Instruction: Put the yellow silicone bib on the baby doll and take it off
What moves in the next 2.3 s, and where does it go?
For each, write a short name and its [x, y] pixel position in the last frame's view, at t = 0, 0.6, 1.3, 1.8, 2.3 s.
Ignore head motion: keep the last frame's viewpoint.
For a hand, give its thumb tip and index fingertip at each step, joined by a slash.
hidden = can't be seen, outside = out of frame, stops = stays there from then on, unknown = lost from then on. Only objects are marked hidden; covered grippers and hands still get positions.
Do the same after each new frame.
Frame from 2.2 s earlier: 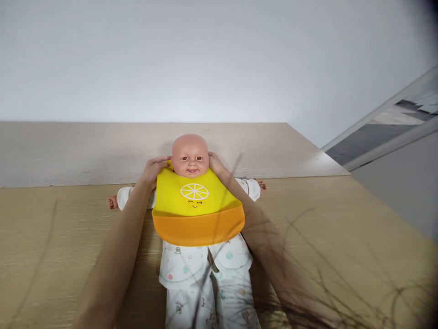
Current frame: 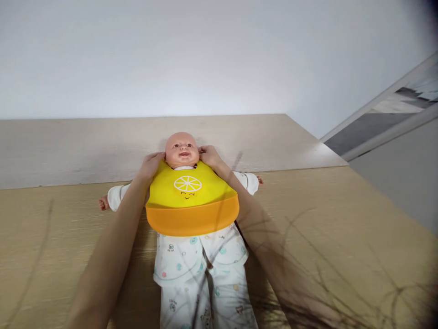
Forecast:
yellow silicone bib: [190, 196] [186, 190] [184, 194] [184, 188] [187, 192]
left hand: [167, 155]/[169, 157] [165, 155]/[165, 155] [151, 196]/[153, 190] [152, 197]/[155, 188] [156, 198]/[151, 182]
right hand: [200, 158]/[194, 156] [206, 155]/[203, 149] [216, 187]/[211, 181] [216, 182]/[211, 179] [222, 180]/[216, 177]

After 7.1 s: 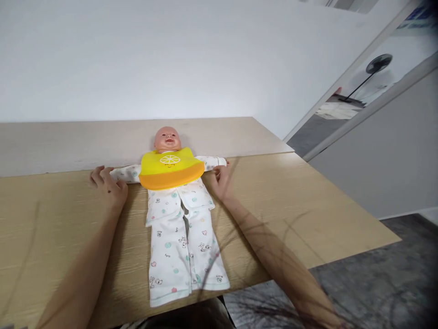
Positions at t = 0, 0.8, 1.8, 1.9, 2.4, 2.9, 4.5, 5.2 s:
left hand: [118, 185]/[113, 171] [135, 181]/[130, 169] [140, 183]/[141, 169] [141, 182]/[142, 170] [136, 180]/[131, 166] [139, 170]/[140, 168] [135, 178]/[139, 185] [136, 180]/[140, 187]
right hand: [212, 174]/[213, 171] [202, 184]/[200, 177] [200, 179]/[200, 168] [199, 179]/[200, 168] [202, 181]/[202, 168] [204, 160]/[204, 160] outside outside/[159, 314]

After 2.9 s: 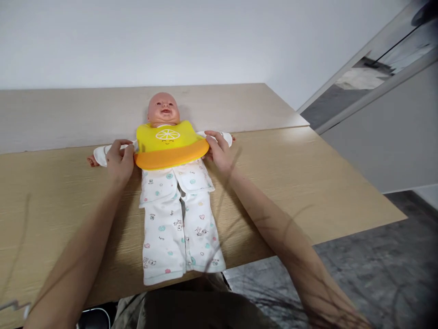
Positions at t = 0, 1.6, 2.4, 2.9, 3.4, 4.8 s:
left hand: [129, 148]/[131, 146] [125, 157]/[130, 165] [126, 159]/[132, 167] [127, 159]/[129, 166] [132, 166]/[131, 166] [137, 166]/[136, 168]
right hand: [205, 135]/[205, 135] [211, 306]/[194, 303] outside/[159, 287] unknown

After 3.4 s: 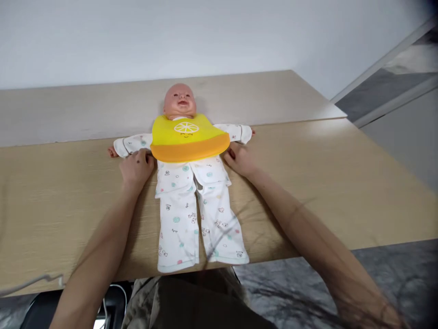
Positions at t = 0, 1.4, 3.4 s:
right hand: [225, 152]/[227, 154] [228, 151]/[228, 152] [194, 104]/[193, 110]

